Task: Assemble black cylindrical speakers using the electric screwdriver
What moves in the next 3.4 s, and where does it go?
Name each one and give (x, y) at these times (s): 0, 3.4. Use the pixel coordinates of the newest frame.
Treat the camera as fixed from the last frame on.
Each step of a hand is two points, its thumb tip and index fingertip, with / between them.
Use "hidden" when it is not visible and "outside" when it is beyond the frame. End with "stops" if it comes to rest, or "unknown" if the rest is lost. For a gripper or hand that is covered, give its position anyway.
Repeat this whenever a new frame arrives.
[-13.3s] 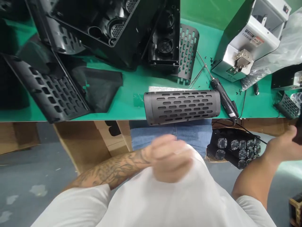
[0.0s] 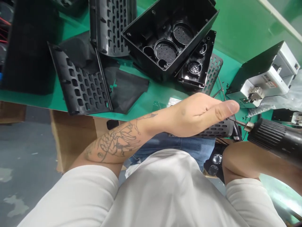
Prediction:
black cylindrical speaker: (210, 129) (196, 118)
left hand: (237, 103)/(202, 118) (191, 133)/(198, 142)

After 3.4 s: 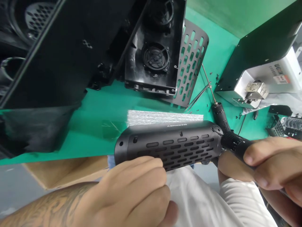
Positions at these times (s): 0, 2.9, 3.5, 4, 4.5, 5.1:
black cylindrical speaker: (169, 146) (175, 155) (190, 160) (241, 184) (235, 159) (237, 161)
black electric screwdriver: (257, 156) (262, 120) (266, 128) stops
left hand: (153, 189)/(164, 208) (297, 71)/(287, 69) (184, 164)/(212, 126) (244, 188)/(244, 152) (226, 143)/(224, 138) (230, 139)/(236, 146)
right hand: outside/(292, 192) (267, 124)/(262, 120) (266, 141)/(260, 137) (229, 190)/(239, 170) (221, 164)/(241, 162) (220, 167)/(241, 165)

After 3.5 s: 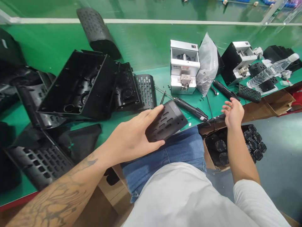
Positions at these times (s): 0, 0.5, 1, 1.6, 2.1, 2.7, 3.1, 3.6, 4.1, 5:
black cylindrical speaker: (158, 127) (233, 142) (228, 129) (232, 130) (246, 128) (243, 128) (231, 129) (228, 131) (243, 127) (227, 136)
left hand: (162, 136)/(163, 104) (230, 140)/(226, 118) (214, 122)/(216, 121) (214, 117)/(225, 121) (211, 115)/(220, 120) (212, 114)/(218, 117) (212, 114)/(221, 118) (211, 113)/(222, 119) (212, 114)/(218, 118) (216, 115)/(223, 119)
right hand: (232, 99)/(229, 100) (229, 154)/(240, 137) (220, 140)/(241, 131) (221, 144)/(244, 135) (231, 140)/(265, 135) (230, 141)/(259, 134) (223, 142)/(241, 130) (221, 142)/(237, 130) (226, 141)/(253, 133) (224, 147)/(240, 134)

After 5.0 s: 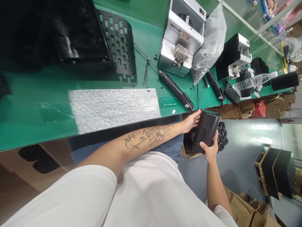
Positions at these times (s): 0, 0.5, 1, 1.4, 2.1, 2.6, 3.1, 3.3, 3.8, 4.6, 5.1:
black cylindrical speaker: (206, 131) (194, 147) (204, 140) (208, 125) (212, 127) (202, 131) (197, 139) (191, 142) (210, 144) (186, 140) (184, 143)
left hand: (202, 109)/(207, 114) (204, 130)/(202, 129) (196, 136)/(193, 140) (179, 121)/(179, 121) (177, 120)/(176, 120) (177, 118)/(175, 120) (193, 139)/(191, 119) (194, 146)/(194, 122) (154, 110)/(168, 112) (159, 111)/(174, 116) (183, 143)/(183, 123)
right hand: (201, 141)/(216, 131) (201, 147)/(212, 136) (195, 150)/(213, 139) (200, 136)/(217, 129) (204, 137)/(221, 129) (198, 139)/(211, 129) (200, 150)/(196, 138) (188, 158)/(193, 138) (184, 153)/(199, 141) (180, 156)/(195, 137) (185, 158)/(187, 137)

